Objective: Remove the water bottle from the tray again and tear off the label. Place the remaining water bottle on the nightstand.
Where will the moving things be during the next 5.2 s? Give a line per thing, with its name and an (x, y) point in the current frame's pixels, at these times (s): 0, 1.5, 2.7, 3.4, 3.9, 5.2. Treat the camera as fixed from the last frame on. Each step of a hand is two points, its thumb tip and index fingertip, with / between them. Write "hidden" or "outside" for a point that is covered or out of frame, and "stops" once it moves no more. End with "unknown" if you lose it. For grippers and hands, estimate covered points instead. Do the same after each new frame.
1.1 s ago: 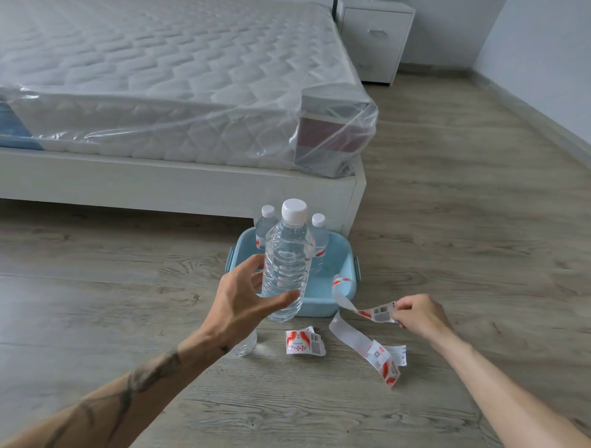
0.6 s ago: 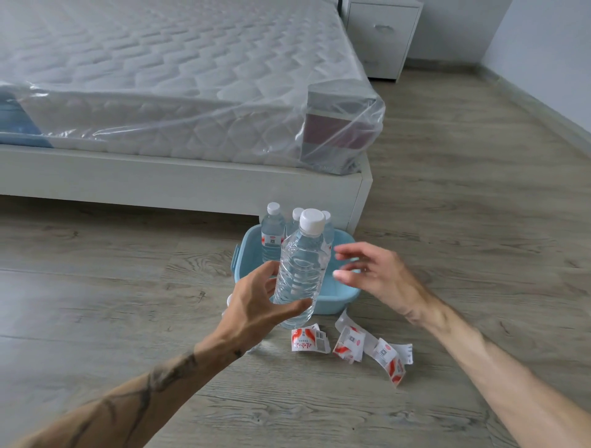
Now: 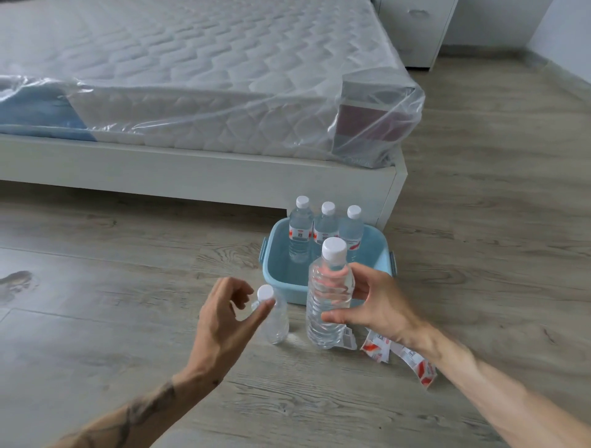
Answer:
clear water bottle with white cap: (330, 296) hidden hidden outside outside outside
clear water bottle with white cap: (272, 316) hidden hidden outside outside outside

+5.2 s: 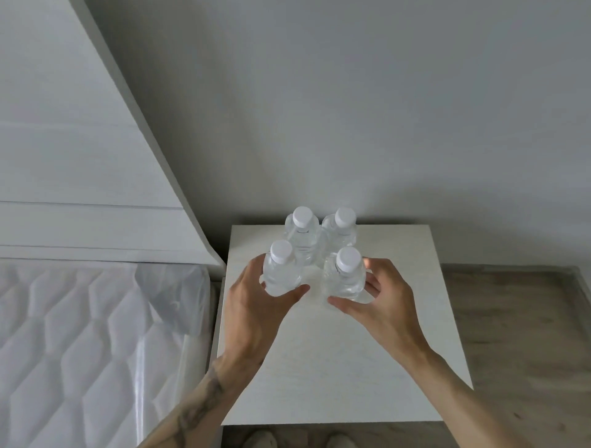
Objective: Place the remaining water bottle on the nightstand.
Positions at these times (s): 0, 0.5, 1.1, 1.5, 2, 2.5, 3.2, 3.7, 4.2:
clear water bottle with white cap: (282, 271) (302, 278) (297, 267) (303, 266) stops
left hand: (311, 289)/(279, 256) (328, 296)/(296, 259) (309, 286)/(288, 256) (313, 285)/(291, 252) (314, 287)/(292, 254) (313, 289)/(292, 251) (312, 289)/(290, 250) (303, 287)/(290, 253) (299, 282)/(287, 238)
right hand: (329, 306)/(349, 270) (330, 297)/(349, 264) (326, 292)/(343, 252) (330, 287)/(352, 252) (329, 289)/(347, 256) (330, 288)/(349, 255) (331, 291)/(350, 254) (331, 289)/(350, 254) (338, 278)/(358, 235)

